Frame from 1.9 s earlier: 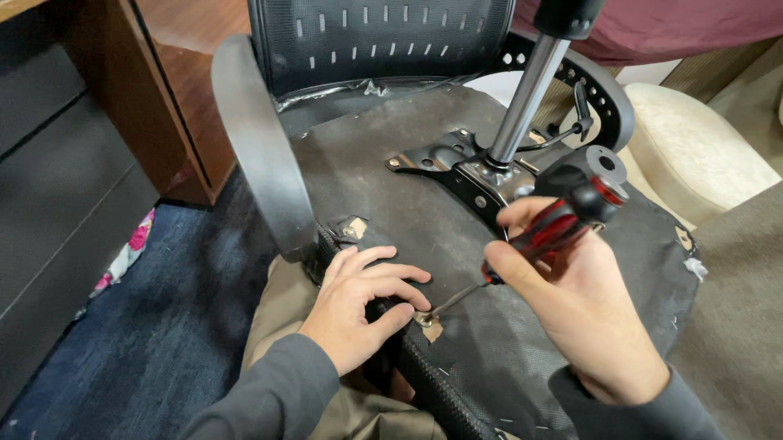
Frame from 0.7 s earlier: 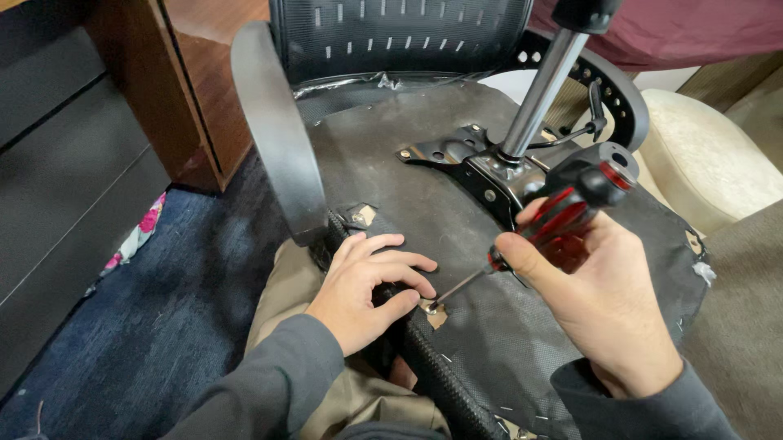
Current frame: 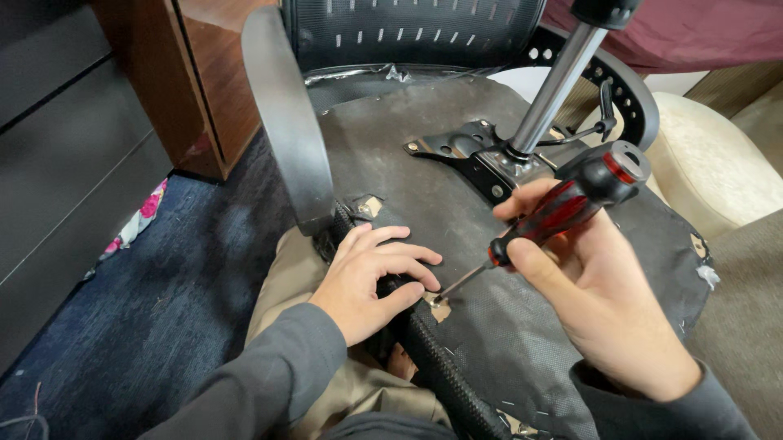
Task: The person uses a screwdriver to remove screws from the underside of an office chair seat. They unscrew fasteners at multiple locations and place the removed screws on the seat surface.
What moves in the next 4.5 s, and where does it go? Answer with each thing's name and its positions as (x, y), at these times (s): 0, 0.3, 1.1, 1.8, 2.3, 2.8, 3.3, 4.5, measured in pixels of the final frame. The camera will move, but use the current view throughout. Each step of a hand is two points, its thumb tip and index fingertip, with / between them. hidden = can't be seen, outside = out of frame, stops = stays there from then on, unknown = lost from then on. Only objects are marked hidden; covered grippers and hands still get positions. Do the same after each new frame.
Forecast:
red and black screwdriver: (553, 214) (574, 229) (566, 222) (579, 238) (576, 234) (566, 224) (571, 227) (575, 237)
right hand: (514, 243)/(526, 212) (518, 242)/(534, 228) (531, 232)/(540, 199) (524, 236)/(542, 209) (530, 248)/(537, 214) (537, 247)/(544, 215) (542, 248)/(561, 203) (532, 250)/(544, 227)

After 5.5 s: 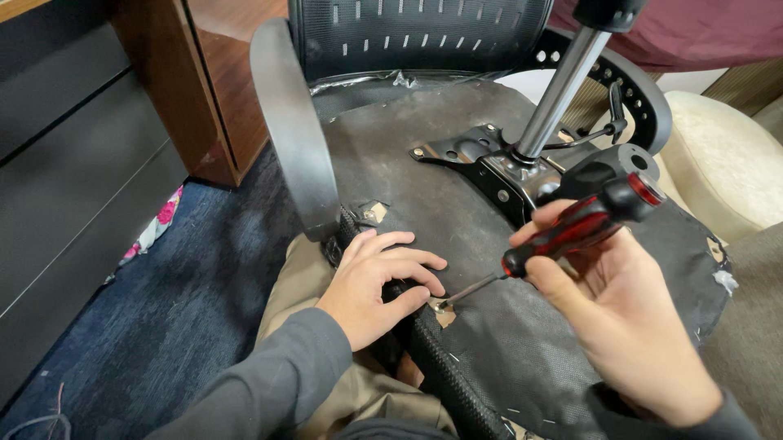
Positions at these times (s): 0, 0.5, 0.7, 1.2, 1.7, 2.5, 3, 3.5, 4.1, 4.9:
red and black screwdriver: (571, 231) (570, 232) (568, 228) (556, 222) (565, 227) (585, 240) (569, 223) (580, 233) stops
right hand: (535, 267)/(541, 222) (520, 258)/(530, 220) (539, 267)/(533, 215) (521, 256)/(530, 212) (507, 251)/(525, 224) (530, 261)/(542, 233) (542, 238)/(546, 205) (553, 265)/(550, 219) (536, 256)/(551, 218) (533, 250)/(549, 217)

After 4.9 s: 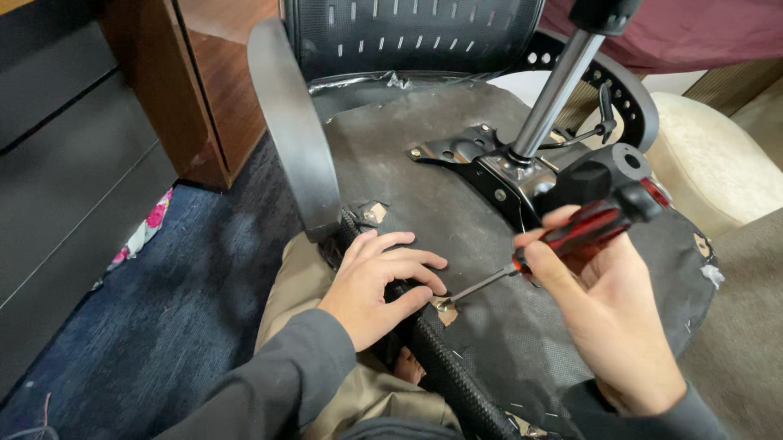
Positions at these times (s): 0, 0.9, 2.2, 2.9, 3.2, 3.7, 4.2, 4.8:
red and black screwdriver: (577, 232) (564, 224) (570, 227) (557, 223) (562, 224) (545, 223) (561, 216) (575, 237)
right hand: (531, 250)/(546, 217) (529, 250)/(537, 217) (537, 235)/(538, 210) (521, 254)/(534, 213) (523, 261)/(530, 212) (510, 256)/(516, 218) (520, 246)/(520, 212) (521, 263)/(531, 213)

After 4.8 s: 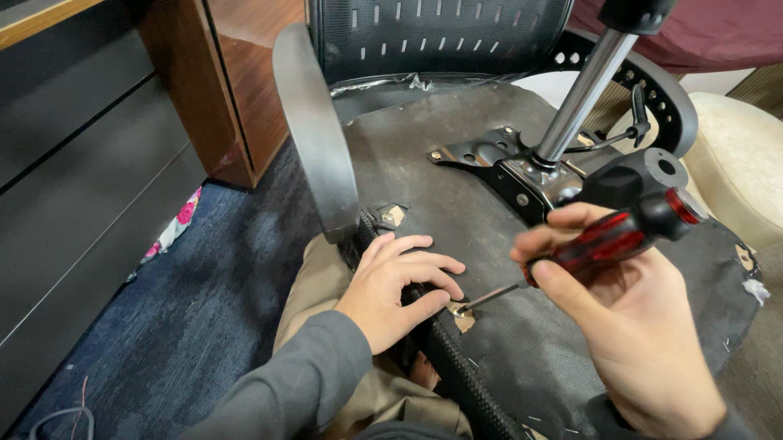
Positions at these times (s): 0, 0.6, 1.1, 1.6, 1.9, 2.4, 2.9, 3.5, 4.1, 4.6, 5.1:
red and black screwdriver: (599, 244) (600, 241) (569, 220) (592, 229) (562, 220) (583, 236) (604, 243) (583, 225) (590, 225) (571, 221) (590, 229)
right hand: (542, 270)/(553, 219) (546, 257)/(553, 206) (542, 265)/(549, 212) (538, 254)/(554, 227) (540, 263)/(535, 212) (524, 275)/(523, 239) (563, 258)/(603, 187) (548, 252)/(560, 200) (546, 248)/(556, 216) (528, 256)/(541, 221) (536, 251)/(543, 219)

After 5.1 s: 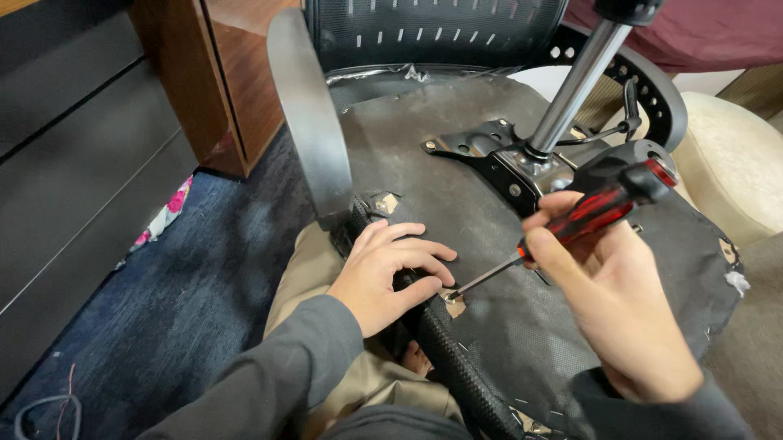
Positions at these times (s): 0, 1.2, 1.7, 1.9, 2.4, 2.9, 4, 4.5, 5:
right hand: (529, 240)/(537, 210) (529, 246)/(531, 220) (549, 248)/(547, 207) (529, 243)/(533, 215) (529, 240)/(531, 222) (539, 252)/(548, 215) (539, 258)/(546, 212) (530, 253)/(546, 221) (536, 233)/(543, 204)

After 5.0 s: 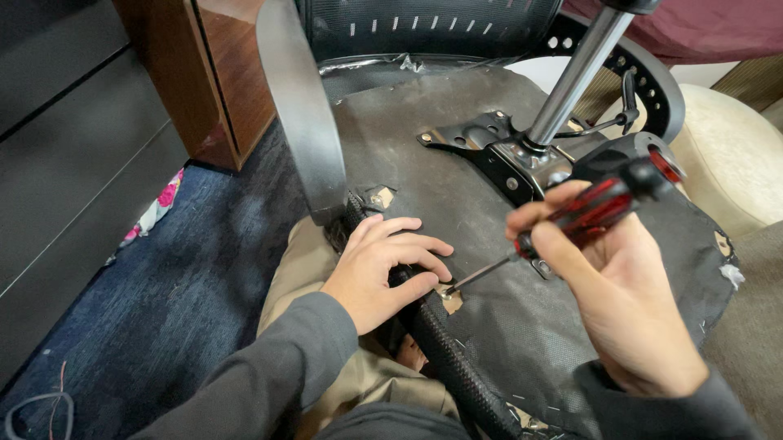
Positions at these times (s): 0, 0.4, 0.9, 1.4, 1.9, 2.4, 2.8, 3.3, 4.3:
red and black screwdriver: (584, 214) (590, 220) (595, 229) (602, 230) (585, 214) (590, 207) (597, 225) (601, 220) (593, 222)
right hand: (536, 230)/(544, 199) (535, 244)/(543, 203) (551, 249)/(575, 192) (548, 250)/(566, 209) (539, 246)/(559, 205) (540, 241)/(561, 203) (549, 256)/(560, 211) (544, 251)/(561, 213) (537, 249)/(547, 212)

